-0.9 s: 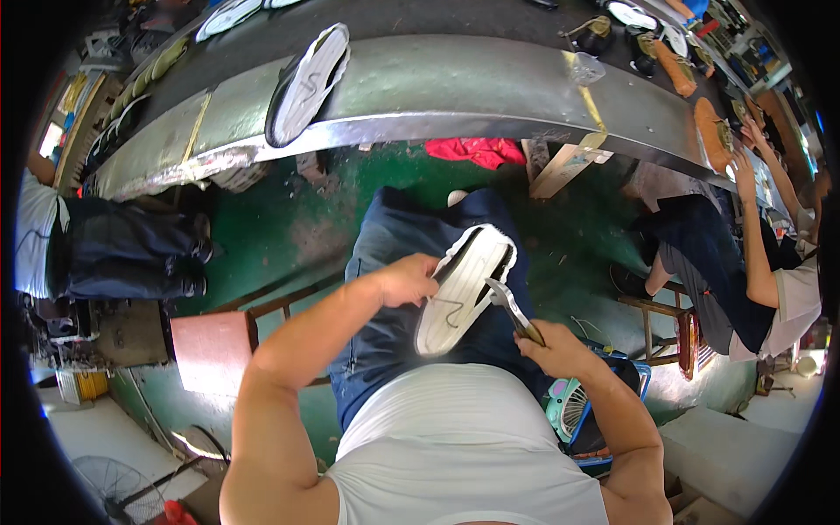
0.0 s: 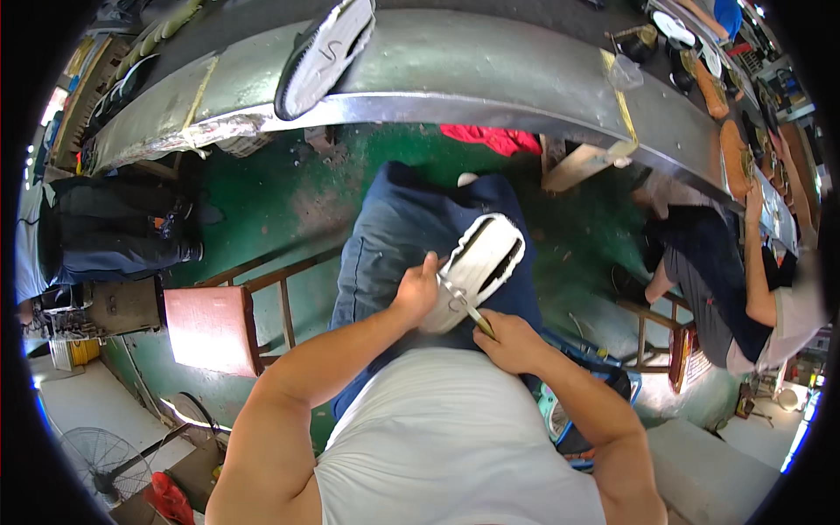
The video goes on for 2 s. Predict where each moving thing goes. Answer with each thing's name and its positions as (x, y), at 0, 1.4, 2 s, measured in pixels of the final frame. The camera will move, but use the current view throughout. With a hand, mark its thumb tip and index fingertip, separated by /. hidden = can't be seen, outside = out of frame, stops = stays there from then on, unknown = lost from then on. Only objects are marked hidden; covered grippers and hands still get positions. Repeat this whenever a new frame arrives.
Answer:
metal lasting pliers: (467, 306) (508, 281) (478, 303)
left hand: (433, 253)/(446, 264) (466, 305)/(489, 281) (450, 302)/(449, 257)
right hand: (479, 334)/(484, 323) (512, 304)/(524, 302) (484, 321)/(494, 312)

